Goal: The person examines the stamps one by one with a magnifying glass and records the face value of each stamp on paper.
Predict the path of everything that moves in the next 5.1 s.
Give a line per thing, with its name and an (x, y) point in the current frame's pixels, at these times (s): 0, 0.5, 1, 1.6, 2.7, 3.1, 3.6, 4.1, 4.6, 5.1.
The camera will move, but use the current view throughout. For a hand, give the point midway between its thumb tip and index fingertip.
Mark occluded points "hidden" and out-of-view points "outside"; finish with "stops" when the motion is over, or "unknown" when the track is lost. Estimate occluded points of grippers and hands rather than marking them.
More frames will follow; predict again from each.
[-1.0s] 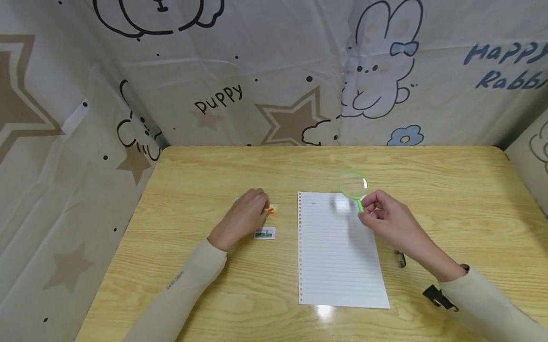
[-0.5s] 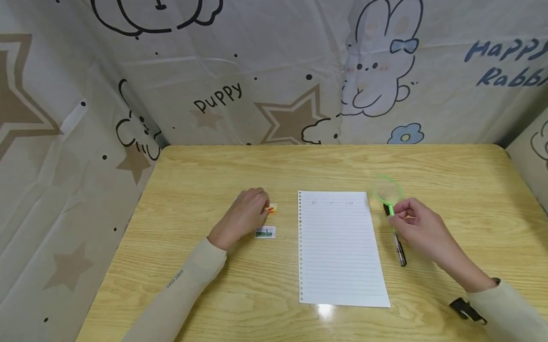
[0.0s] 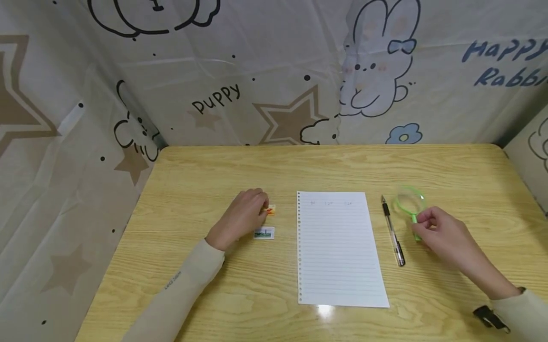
green magnifying glass: (410, 206) (419, 213) stops
black and clear pen: (392, 231) (392, 231) (392, 231) (392, 231) (405, 212) (417, 197) (420, 200) (388, 202) (361, 200) (346, 199)
left hand: (267, 209) (274, 215) (298, 236) (300, 247) stops
right hand: (408, 222) (417, 227) (419, 230) (400, 218) (393, 207) (405, 197) (393, 201) (354, 201) (334, 202) (322, 203)

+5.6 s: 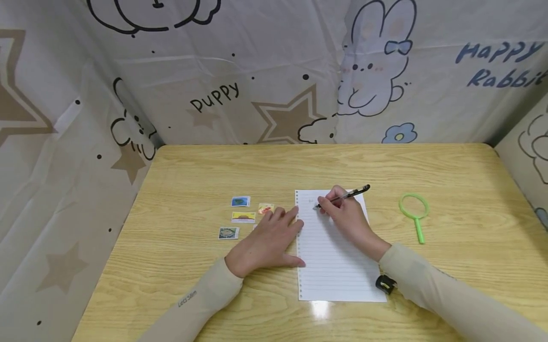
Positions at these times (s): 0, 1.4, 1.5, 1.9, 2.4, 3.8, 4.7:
black and clear pen: (342, 197) (349, 195) (353, 195) (359, 196) (365, 198) (394, 215) (384, 225)
left hand: (301, 245) (301, 245) (301, 246) (300, 244) (298, 231) (248, 202) (243, 201)
right hand: (320, 201) (327, 200) (329, 199) (340, 192) (356, 194) (384, 216) (372, 235)

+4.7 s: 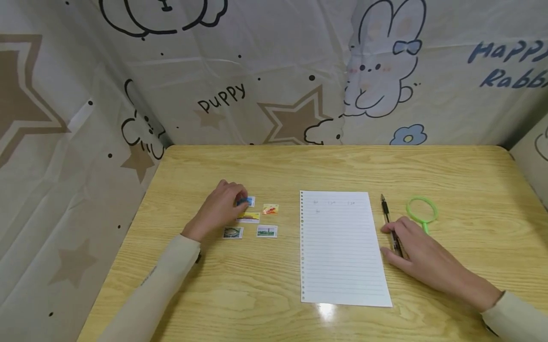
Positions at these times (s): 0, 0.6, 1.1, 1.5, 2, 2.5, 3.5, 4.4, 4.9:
green magnifying glass: (422, 216) (422, 216) (422, 216) (423, 215) (421, 215) (409, 210) (345, 187) (289, 183) (269, 188)
right hand: (378, 239) (378, 236) (409, 229) (425, 230) (428, 232) (416, 226) (356, 204) (304, 197) (287, 200)

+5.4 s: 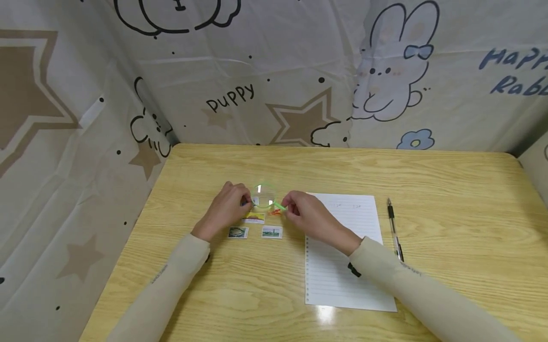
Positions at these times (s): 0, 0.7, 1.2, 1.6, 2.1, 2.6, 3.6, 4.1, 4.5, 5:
green magnifying glass: (266, 199) (264, 203) (277, 191) (301, 191) (325, 189) (358, 193) (414, 204) (425, 217) (425, 221) (425, 222)
left hand: (251, 204) (249, 203) (253, 203) (253, 203) (252, 203) (253, 203) (253, 203) (255, 203) (274, 212) (300, 228)
right hand: (284, 209) (281, 212) (295, 206) (313, 206) (336, 207) (365, 211) (413, 224) (423, 232) (424, 238) (424, 238)

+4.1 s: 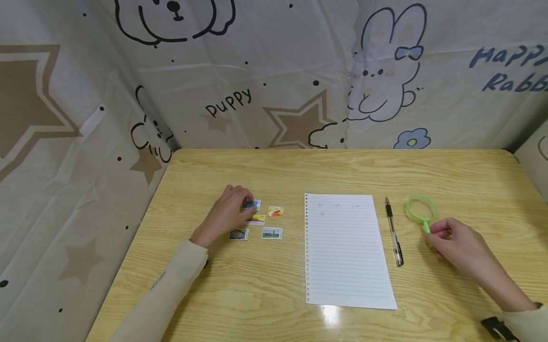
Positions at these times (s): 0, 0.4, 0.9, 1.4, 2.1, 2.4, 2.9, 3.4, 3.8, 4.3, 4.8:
black and clear pen: (394, 232) (394, 232) (394, 232) (394, 232) (394, 232) (393, 227) (403, 224) (423, 198) (451, 198) (433, 195) (398, 197)
left hand: (255, 206) (273, 213) (299, 228) (310, 235) stops
right hand: (423, 229) (423, 235) (424, 236) (424, 228) (393, 232) (385, 233) (388, 231) (404, 208) (409, 211) (396, 205) (364, 202)

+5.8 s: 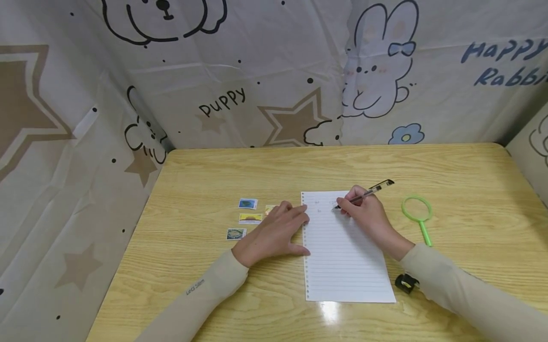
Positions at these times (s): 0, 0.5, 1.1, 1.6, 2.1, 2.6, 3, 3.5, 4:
black and clear pen: (364, 195) (363, 195) (362, 196) (365, 196) (366, 196) (370, 194) (377, 200) (389, 210) (395, 217)
right hand: (339, 201) (339, 202) (340, 202) (342, 202) (343, 202) (344, 199) (356, 190) (373, 202) (380, 217)

